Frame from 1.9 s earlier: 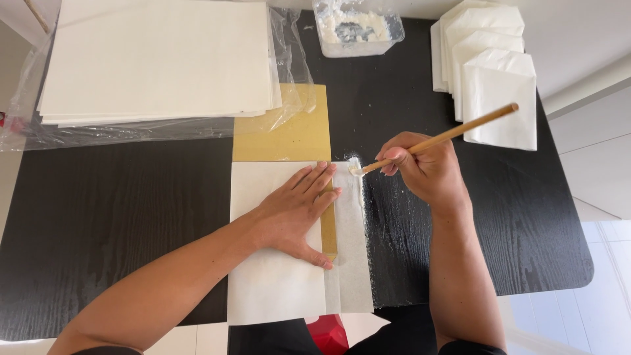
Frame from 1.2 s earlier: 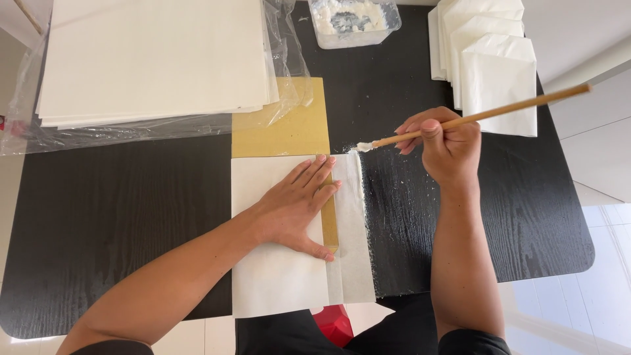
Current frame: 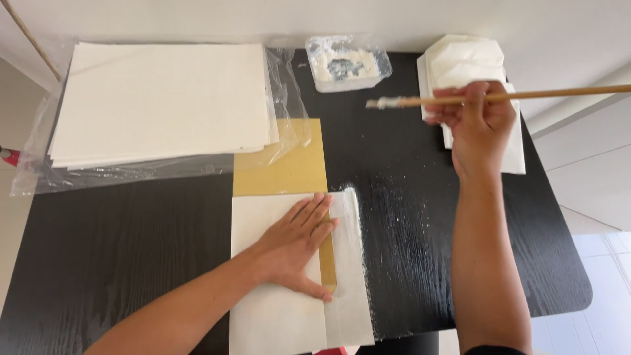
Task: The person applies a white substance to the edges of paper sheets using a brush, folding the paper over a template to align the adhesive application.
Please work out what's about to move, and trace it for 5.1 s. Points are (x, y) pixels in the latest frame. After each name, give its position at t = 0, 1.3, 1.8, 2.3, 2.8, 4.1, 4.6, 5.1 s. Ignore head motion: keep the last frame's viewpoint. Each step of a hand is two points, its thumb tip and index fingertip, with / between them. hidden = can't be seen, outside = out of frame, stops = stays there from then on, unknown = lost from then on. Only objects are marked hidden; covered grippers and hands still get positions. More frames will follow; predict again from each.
long wooden-handled brush: (493, 97) (446, 38) (496, 230) (436, 330) (440, 309) (442, 303) (460, 302) (446, 305)
left hand: (332, 300)/(338, 218) (331, 300)/(338, 222) (330, 312)/(332, 228) (338, 268)/(332, 223) (337, 262)/(333, 223) (331, 255)/(332, 225) (329, 252)/(333, 225) (327, 250)/(333, 222)
right hand: (475, 82)/(460, 95) (419, 38)/(418, 42) (450, 222)/(443, 221) (399, 308)/(393, 305) (403, 292)/(397, 289) (400, 283)/(395, 281) (417, 285)/(405, 280) (413, 314)/(398, 319)

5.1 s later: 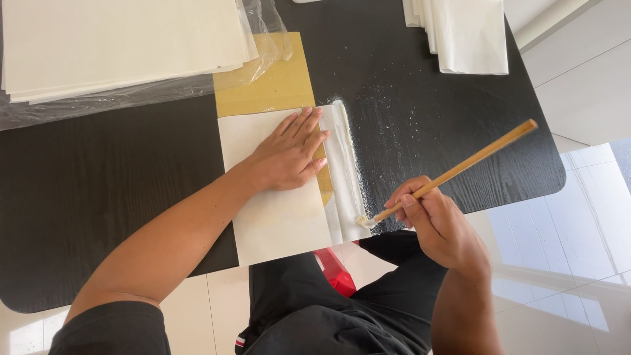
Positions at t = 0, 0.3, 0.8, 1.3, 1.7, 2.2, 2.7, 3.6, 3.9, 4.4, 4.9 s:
long wooden-handled brush: (442, 179) (482, 218) (466, 240) (464, 230) (488, 230) (456, 218) (449, 197) (424, 129) (406, 98) (401, 55) (440, 100)
right hand: (411, 194)/(397, 203) (419, 204)/(421, 206) (406, 233)/(406, 238) (407, 220)/(408, 222) (432, 231)/(424, 233) (408, 231)/(408, 238) (394, 181)/(394, 186) (385, 160)/(387, 166) (368, 128)/(372, 133) (363, 72)/(365, 79) (398, 92)/(387, 93)

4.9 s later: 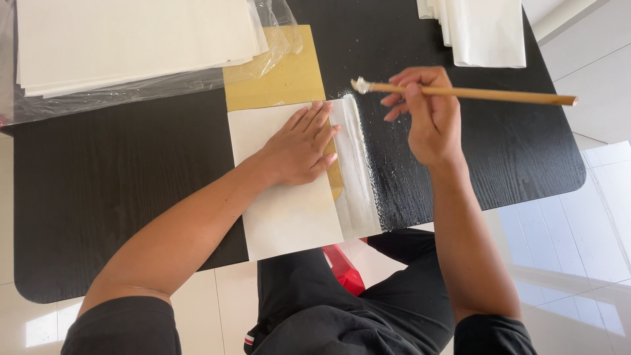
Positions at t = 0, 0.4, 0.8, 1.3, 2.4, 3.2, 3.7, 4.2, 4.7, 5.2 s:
long wooden-handled brush: (456, 92) (453, 150) (450, 173) (462, 180) (437, 157) (489, 160) (432, 144) (467, 173) (473, 163) (430, 62)
right hand: (411, 84)/(400, 86) (418, 143)/(399, 152) (423, 179)/(405, 186) (423, 168)/(405, 173) (403, 145)/(390, 150) (456, 165)/(432, 174) (401, 132)/(385, 136) (421, 174)/(406, 183) (441, 171)/(422, 182) (399, 76)/(389, 98)

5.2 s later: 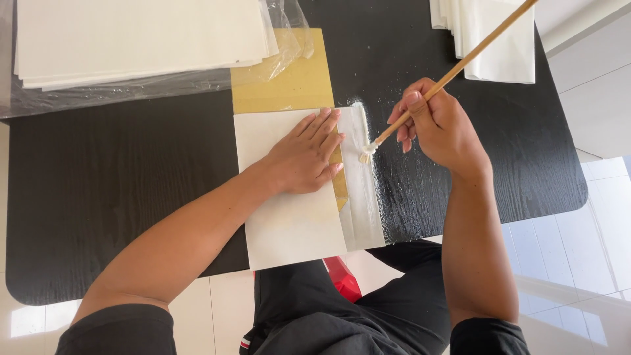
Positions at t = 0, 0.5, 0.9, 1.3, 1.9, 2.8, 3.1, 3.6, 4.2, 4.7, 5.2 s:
long wooden-handled brush: (446, 79) (444, 73) (451, 121) (464, 140) (508, 186) (504, 200) (462, 204) (440, 135) (456, 85) (446, 122) (447, 175)
right hand: (413, 91)/(402, 111) (400, 75)/(390, 86) (412, 115)/(401, 125) (425, 146)/(413, 154) (472, 181)/(442, 182) (456, 202)/(437, 210) (440, 212)/(427, 234) (416, 146)/(405, 167) (419, 88)/(407, 103) (413, 118)/(403, 125) (419, 183)/(408, 205)

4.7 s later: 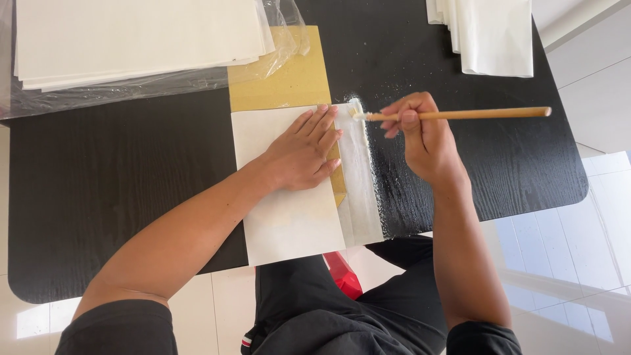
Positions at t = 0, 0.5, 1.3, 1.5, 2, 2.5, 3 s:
long wooden-handled brush: (442, 115) (443, 168) (460, 186) (489, 188) (466, 186) (480, 185) (449, 115)
right hand: (409, 112)/(399, 119) (416, 177)/(405, 200) (425, 198)/(416, 216) (450, 200)/(431, 217) (433, 201)/(421, 219) (438, 199)/(424, 217) (419, 132)/(408, 149)

